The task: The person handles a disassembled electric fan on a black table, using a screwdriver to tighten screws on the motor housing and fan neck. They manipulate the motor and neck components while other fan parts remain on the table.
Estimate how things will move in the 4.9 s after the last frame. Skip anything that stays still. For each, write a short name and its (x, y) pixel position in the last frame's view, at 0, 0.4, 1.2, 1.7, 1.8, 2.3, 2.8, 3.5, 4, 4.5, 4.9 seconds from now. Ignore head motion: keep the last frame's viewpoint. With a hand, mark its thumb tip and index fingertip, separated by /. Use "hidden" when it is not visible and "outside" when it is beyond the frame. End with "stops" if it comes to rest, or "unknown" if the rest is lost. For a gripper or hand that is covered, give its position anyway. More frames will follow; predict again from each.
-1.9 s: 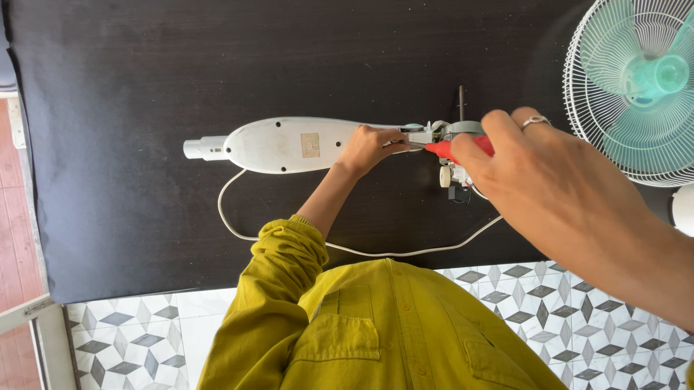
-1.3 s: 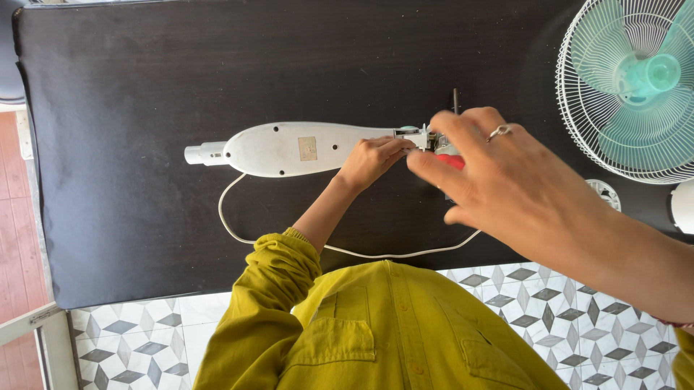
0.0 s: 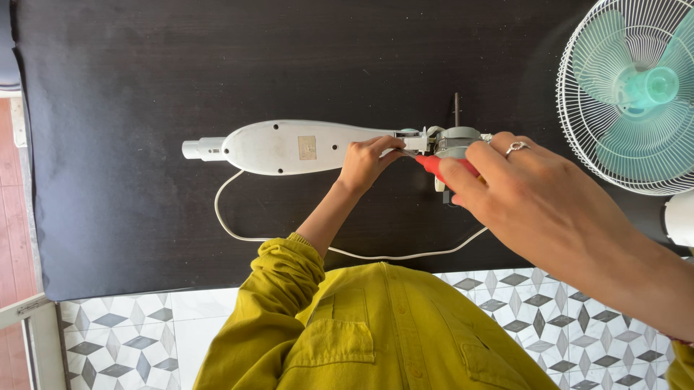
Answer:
red and yellow screwdriver: (435, 166) (438, 181) (433, 180) (429, 178) (421, 179) (412, 179) (403, 182) (402, 190) (403, 182) (408, 185) (422, 198)
left hand: (402, 153)/(400, 143) (397, 152)/(403, 143) (398, 152)/(398, 142) (390, 154)/(392, 147) (390, 154)/(391, 147) (384, 161)/(388, 133) (382, 160)/(389, 140) (381, 155)/(383, 149) (383, 157)/(387, 146) (386, 161)/(393, 140) (392, 148)/(394, 143)
right hand: (468, 194)/(464, 160) (482, 202)/(465, 195) (485, 211)/(465, 178) (448, 221)/(429, 173) (434, 226)/(440, 175) (459, 205)/(426, 177) (433, 211)/(416, 199) (381, 221)/(414, 158) (402, 208)/(440, 188) (428, 199)/(424, 197) (433, 235)/(444, 186)

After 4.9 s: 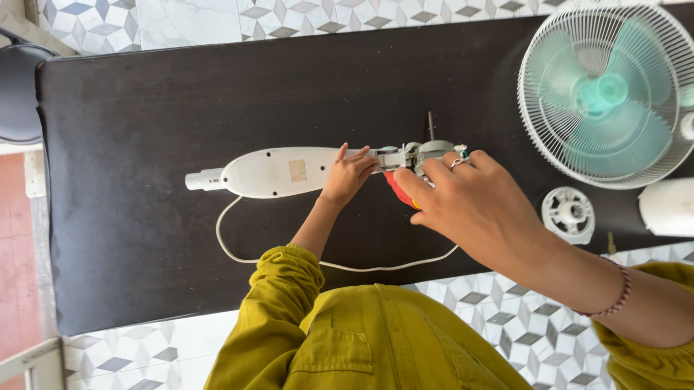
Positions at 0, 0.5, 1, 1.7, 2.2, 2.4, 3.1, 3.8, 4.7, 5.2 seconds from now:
red and yellow screwdriver: (399, 187) (428, 196) (413, 195) (416, 185) (411, 189) (410, 190) (427, 185) (414, 166) (414, 181) (414, 190)
left hand: (374, 168)/(375, 164) (382, 178)/(381, 171) (381, 180)/(376, 172) (383, 171)/(383, 166) (383, 175)/(375, 165) (385, 179)/(380, 159) (382, 177)/(384, 165) (384, 175)/(387, 158) (388, 172)/(389, 163) (415, 185)/(417, 171)
right hand: (414, 219)/(415, 174) (425, 211)/(465, 200) (438, 204)/(421, 199) (413, 211)/(451, 175) (428, 208)/(412, 190) (429, 204)/(430, 178) (441, 206)/(467, 183) (427, 177)/(413, 165) (413, 216)/(398, 201) (432, 186)/(428, 194)

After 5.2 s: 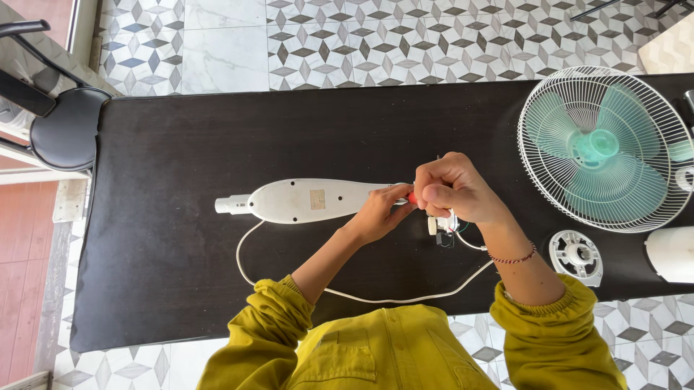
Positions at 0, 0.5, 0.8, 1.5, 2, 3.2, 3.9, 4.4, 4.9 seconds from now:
red and yellow screwdriver: (414, 198) (432, 201) (432, 202) (435, 210) (428, 209) (435, 215) (432, 196) (420, 199) (410, 180)
left hand: (415, 207)/(418, 194) (414, 205)/(409, 194) (409, 211)/(412, 196) (410, 208)/(408, 196) (403, 205)/(405, 196) (403, 208)/(403, 200) (400, 207)/(398, 198) stops
right hand: (430, 192)/(427, 205) (409, 189)/(406, 196) (410, 216)/(419, 220) (415, 204)/(430, 223) (411, 205)/(415, 217) (455, 218)/(439, 229) (426, 211)/(438, 212) (415, 184)/(415, 207) (412, 174)/(409, 187)

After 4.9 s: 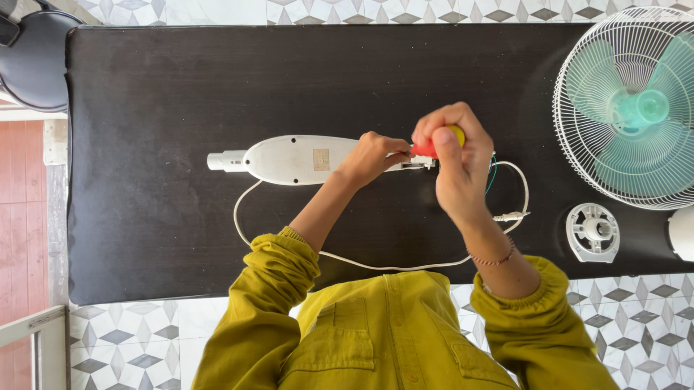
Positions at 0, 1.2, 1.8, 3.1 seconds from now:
red and yellow screwdriver: (430, 146) (426, 150) (427, 138) (459, 172)
left hand: (409, 159)/(407, 154) (403, 163)/(401, 158) (379, 178)/(370, 135) (378, 180)/(372, 143)
right hand: (434, 138)/(427, 154) (418, 144)/(422, 161) (429, 125)/(428, 133) (530, 203)/(527, 211)

